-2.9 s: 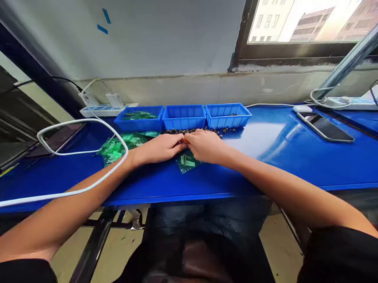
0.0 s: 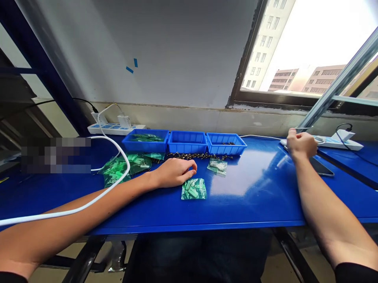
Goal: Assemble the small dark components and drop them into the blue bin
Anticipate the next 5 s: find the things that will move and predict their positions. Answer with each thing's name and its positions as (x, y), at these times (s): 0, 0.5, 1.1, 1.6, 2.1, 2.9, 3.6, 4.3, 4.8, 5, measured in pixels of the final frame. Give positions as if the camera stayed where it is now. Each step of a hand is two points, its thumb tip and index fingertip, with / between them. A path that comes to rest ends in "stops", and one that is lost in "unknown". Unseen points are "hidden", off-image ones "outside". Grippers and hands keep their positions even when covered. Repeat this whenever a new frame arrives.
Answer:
small dark component: hidden hidden (190, 162) (196, 161) (201, 158) (198, 162) (198, 163) (197, 168) stops
left hand: (194, 171)/(194, 173) (191, 164)/(191, 157) (188, 164)/(191, 162) (195, 165)/(195, 160) (197, 173)/(200, 162) (196, 173)/(197, 174) (195, 174)/(197, 172) (198, 172)/(194, 175) stops
right hand: (285, 125)/(279, 135) (255, 141)/(257, 146) (236, 132)/(243, 144) (199, 168)/(201, 170) (205, 158)/(203, 160) (202, 161)/(201, 163) (202, 163)/(201, 166) (200, 168)/(201, 172) stops

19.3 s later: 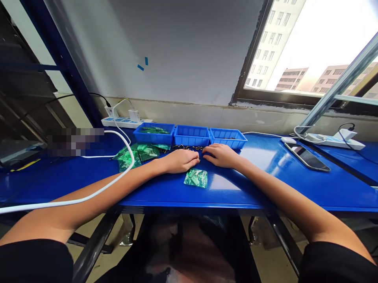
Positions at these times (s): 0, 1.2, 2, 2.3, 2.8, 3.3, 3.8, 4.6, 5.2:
left hand: (198, 162)/(194, 166) (195, 164)/(199, 163) (198, 164)/(200, 164) (197, 163)/(201, 163) (195, 161)/(199, 164) (195, 161)/(198, 164) (196, 158)/(198, 162) (197, 158)/(195, 162) (194, 157)/(195, 157)

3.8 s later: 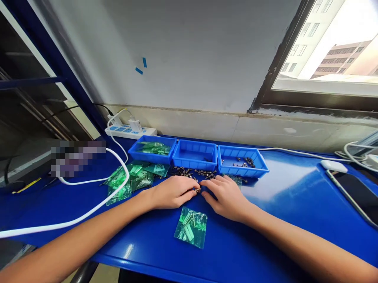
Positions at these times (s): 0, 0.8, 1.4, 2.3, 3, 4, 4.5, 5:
small dark component: (198, 190) (199, 189) (196, 185) (196, 181) (194, 182) (195, 184) stops
left hand: (196, 193)/(199, 195) (197, 192)/(195, 196) (195, 189)/(196, 187) (193, 187)/(194, 183) stops

